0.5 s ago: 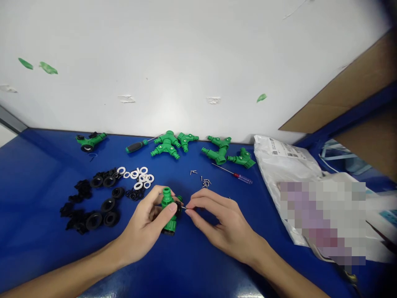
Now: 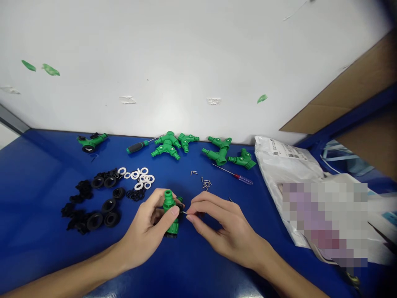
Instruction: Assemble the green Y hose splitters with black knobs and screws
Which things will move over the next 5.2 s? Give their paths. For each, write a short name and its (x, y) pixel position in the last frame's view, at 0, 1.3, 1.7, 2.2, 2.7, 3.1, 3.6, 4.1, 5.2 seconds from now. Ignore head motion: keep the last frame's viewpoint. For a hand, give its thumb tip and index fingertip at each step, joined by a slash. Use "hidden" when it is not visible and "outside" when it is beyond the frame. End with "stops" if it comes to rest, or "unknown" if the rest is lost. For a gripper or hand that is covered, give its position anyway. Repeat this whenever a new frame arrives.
green Y hose splitter: (171, 213) (177, 221) (177, 221) (177, 224) (179, 226) (177, 225) (177, 225) (170, 210) (168, 205)
red and purple screwdriver: (236, 175) (236, 175) (236, 175) (236, 175) (236, 175) (236, 175) (236, 175) (235, 176) (221, 194)
small silver screw: hidden (188, 215) (188, 217) (186, 219) (188, 219) (187, 217) (187, 218) (179, 202) (179, 202)
left hand: (179, 205)/(179, 203) (186, 224)/(182, 213) (187, 224)/(183, 214) (186, 224)/(188, 216) (188, 227)/(189, 219) (188, 226)/(190, 219) (188, 226)/(189, 218) (176, 203)/(173, 197) (173, 203)/(174, 198)

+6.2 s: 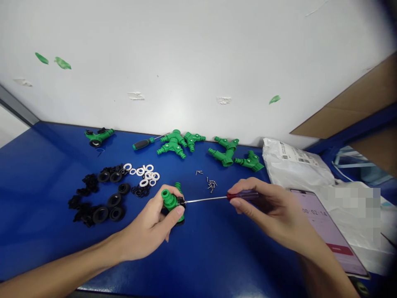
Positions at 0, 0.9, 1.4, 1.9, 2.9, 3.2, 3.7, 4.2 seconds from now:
left hand: (181, 206)/(181, 200) (181, 206)/(181, 202) (180, 204)/(179, 202) (180, 202)/(178, 200) (179, 203)/(177, 199) (179, 199)/(176, 196) stops

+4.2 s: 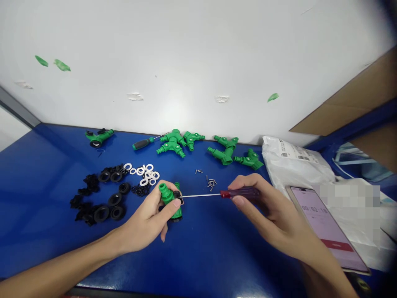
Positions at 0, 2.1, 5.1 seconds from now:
red and purple screwdriver: (223, 195) (202, 198) (202, 198)
small silver screw: (181, 197) (167, 193) hidden
left hand: (180, 196)/(177, 196) (182, 204)/(173, 186) (187, 204)/(172, 186)

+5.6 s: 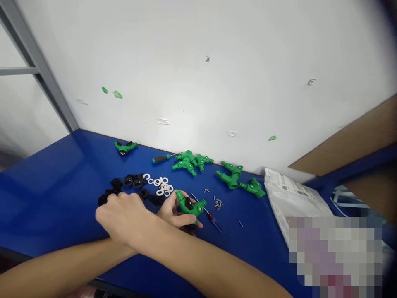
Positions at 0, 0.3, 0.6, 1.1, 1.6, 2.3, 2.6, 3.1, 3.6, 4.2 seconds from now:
green Y hose splitter: (190, 209) (186, 200) (184, 202) (185, 204) (187, 209) (188, 210) (187, 204) (189, 208) (190, 208) (189, 204)
small silver screw: hidden hidden hidden hidden hidden hidden (190, 208) (186, 208) (186, 209) (184, 201)
black plastic knob: hidden hidden (206, 181) (204, 200) (200, 203) (200, 205) (201, 201) (202, 204) (203, 204) (200, 198)
left hand: (200, 216)/(187, 201) (197, 210)/(182, 194) (197, 207)/(186, 193) (198, 213)/(188, 188) (198, 220)/(194, 189) (197, 223)/(193, 188) (202, 217)/(192, 188) (198, 220)/(197, 193) (199, 219)/(199, 193) (199, 211)/(198, 193)
right hand: (109, 222)/(106, 225) (98, 223)/(94, 229) (204, 181)/(206, 184) (205, 196)/(205, 202) (202, 197)/(200, 203) (201, 198)/(200, 206) (200, 208)/(197, 193) (201, 212)/(199, 199) (200, 213)/(200, 198) (216, 200)/(214, 185)

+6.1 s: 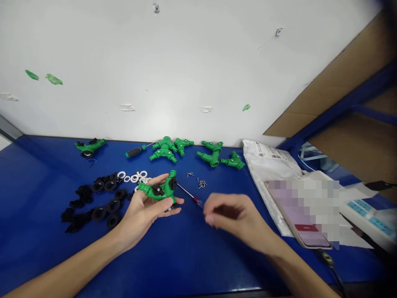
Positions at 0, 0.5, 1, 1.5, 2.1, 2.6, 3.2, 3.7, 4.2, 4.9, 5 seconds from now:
green Y hose splitter: (161, 190) (163, 194) (164, 199) (162, 197) (164, 199) (163, 198) (162, 199) (164, 200) (163, 198) (153, 186) (154, 187)
red and purple screwdriver: (195, 199) (195, 199) (195, 199) (195, 199) (195, 199) (195, 199) (195, 199) (195, 199) (203, 188) (213, 173) (210, 176)
small silver screw: (158, 190) (164, 196) (166, 202) (166, 201) (168, 203) (167, 201) (165, 199) (167, 202) (166, 201) (158, 190) (158, 189)
black plastic knob: (173, 182) (177, 187) (177, 190) (177, 189) (178, 191) (177, 190) (176, 190) (178, 192) (178, 189) (167, 178) (166, 177)
small silver screw: hidden (180, 186) (179, 191) (180, 189) (180, 192) (180, 189) (178, 188) (181, 191) (179, 188) (169, 177) (169, 176)
left hand: (175, 195)/(170, 173) (180, 201)/(173, 179) (179, 207)/(174, 182) (179, 206)/(177, 188) (179, 208)/(178, 189) (179, 207)/(177, 189) (178, 205)/(176, 188) (179, 207)/(177, 189) (179, 205)/(177, 187) (170, 191)/(165, 176) (170, 191)/(165, 176)
right hand: (203, 218)/(208, 223) (184, 185)/(179, 189) (179, 191)/(178, 196) (183, 190)/(178, 189) (184, 192)/(181, 199) (185, 190)/(181, 195) (181, 188)/(179, 192) (184, 190)/(183, 197) (184, 184)/(187, 188) (220, 175)/(216, 170) (217, 178)/(213, 174)

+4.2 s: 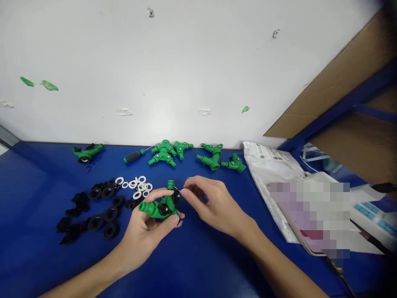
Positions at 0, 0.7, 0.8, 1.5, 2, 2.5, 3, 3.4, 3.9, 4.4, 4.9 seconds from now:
green Y hose splitter: (161, 206) (151, 194) (151, 195) (155, 197) (155, 198) (157, 201) (156, 200) (157, 200) (159, 202) (157, 200) (159, 204)
red and purple screwdriver: (201, 193) (213, 180) (210, 183) (208, 184) (207, 185) (209, 188) stops
small silver screw: (164, 209) (156, 198) (156, 197) (160, 201) (160, 201) (163, 205) (162, 204) (163, 203) (166, 206) (164, 203) (166, 209)
black plastic knob: (176, 196) (165, 185) (164, 183) (167, 186) (167, 187) (169, 190) (168, 190) (168, 189) (172, 192) (169, 191) (171, 194)
small silver screw: (178, 195) (167, 184) (167, 183) (170, 185) (169, 187) (172, 190) (171, 190) (170, 189) (173, 191) (171, 190) (173, 193)
left hand: (178, 213)/(176, 194) (168, 199)/(164, 183) (168, 198)/(163, 183) (170, 201)/(167, 186) (170, 202)/(167, 186) (171, 205)/(170, 188) (171, 204)/(170, 188) (171, 203)/(169, 188) (172, 206)/(172, 190) stops
right hand: (183, 191)/(186, 195) (220, 181)/(216, 176) (217, 184)/(213, 181) (216, 188)/(210, 181) (216, 189)/(210, 183) (215, 184)/(211, 186) (211, 188)/(210, 188) (211, 190)/(210, 185) (211, 188)/(211, 184) (208, 187)/(214, 193) (211, 185)/(212, 189)

